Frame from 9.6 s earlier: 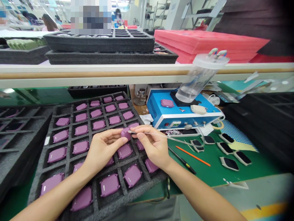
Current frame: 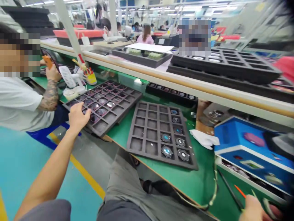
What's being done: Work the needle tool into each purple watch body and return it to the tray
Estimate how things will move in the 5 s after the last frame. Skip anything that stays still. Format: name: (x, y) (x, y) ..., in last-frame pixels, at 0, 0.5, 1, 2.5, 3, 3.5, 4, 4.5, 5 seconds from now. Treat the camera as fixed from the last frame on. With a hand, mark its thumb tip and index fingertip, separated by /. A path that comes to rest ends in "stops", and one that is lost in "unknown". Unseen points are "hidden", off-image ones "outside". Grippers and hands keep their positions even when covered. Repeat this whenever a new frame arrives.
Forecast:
needle tool with clear tube: hidden hidden hidden hidden hidden hidden outside (227, 142) (219, 140)
black foam tray of purple watches with dark screens: (103, 104) (102, 99) (100, 93) (182, 117) (182, 117) (174, 125) (171, 125) stops
purple watch body: hidden hidden hidden (187, 148) (187, 148) (187, 148) (181, 140) (199, 137) (205, 138)

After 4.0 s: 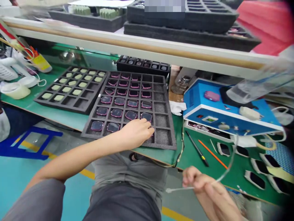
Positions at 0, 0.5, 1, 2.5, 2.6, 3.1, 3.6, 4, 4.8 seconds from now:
needle tool with clear tube: (177, 190) (181, 109) (175, 109) (176, 108) (177, 108) (178, 107) (177, 108) (177, 107) (187, 107)
purple watch body: (147, 117) (162, 110) (166, 109) (166, 107) (167, 107) (167, 107) (167, 108) (167, 107) (168, 113)
left hand: (148, 137)/(148, 135) (167, 109)/(165, 105) (170, 111)/(169, 106) (171, 111)/(169, 105) (171, 111)/(169, 105) (171, 110)/(168, 105) (172, 110)/(169, 106) (172, 110)/(169, 105) (167, 115)/(169, 111)
right hand: (210, 183)/(199, 188) (193, 105)/(185, 105) (181, 111)/(178, 109) (180, 109)/(176, 108) (180, 109)/(176, 108) (181, 108)/(176, 106) (180, 108)/(177, 106) (181, 108)/(176, 106) (191, 108)/(186, 107)

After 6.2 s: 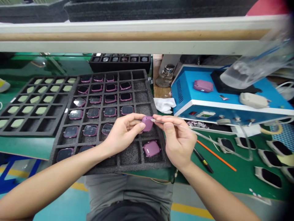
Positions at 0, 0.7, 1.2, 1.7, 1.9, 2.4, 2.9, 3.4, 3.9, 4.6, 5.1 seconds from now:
needle tool with clear tube: (158, 122) (160, 121) (161, 120) (161, 119) (160, 120) (161, 120) (165, 119) (163, 119) (159, 112) (156, 115) (156, 115)
purple watch body: (127, 110) (127, 110) (127, 110) (127, 110) (127, 110) (127, 110) (127, 110) (127, 111) (146, 117) (145, 115) (145, 115)
left hand: (149, 124)/(149, 119) (151, 127)/(150, 119) (152, 125)/(150, 118) (152, 124)/(149, 117) (151, 124)/(149, 118) (152, 124)/(149, 118) (149, 124)/(151, 120) (127, 114)/(130, 111) (150, 121)/(147, 113) stops
right hand: (167, 123)/(160, 122) (166, 122)/(160, 122) (167, 120)/(160, 119) (166, 119)/(159, 119) (166, 120)/(158, 119) (166, 120)/(158, 119) (173, 119)/(164, 118) (172, 119)/(164, 119) (167, 111)/(160, 110) (163, 117)/(157, 115) (164, 116)/(158, 115)

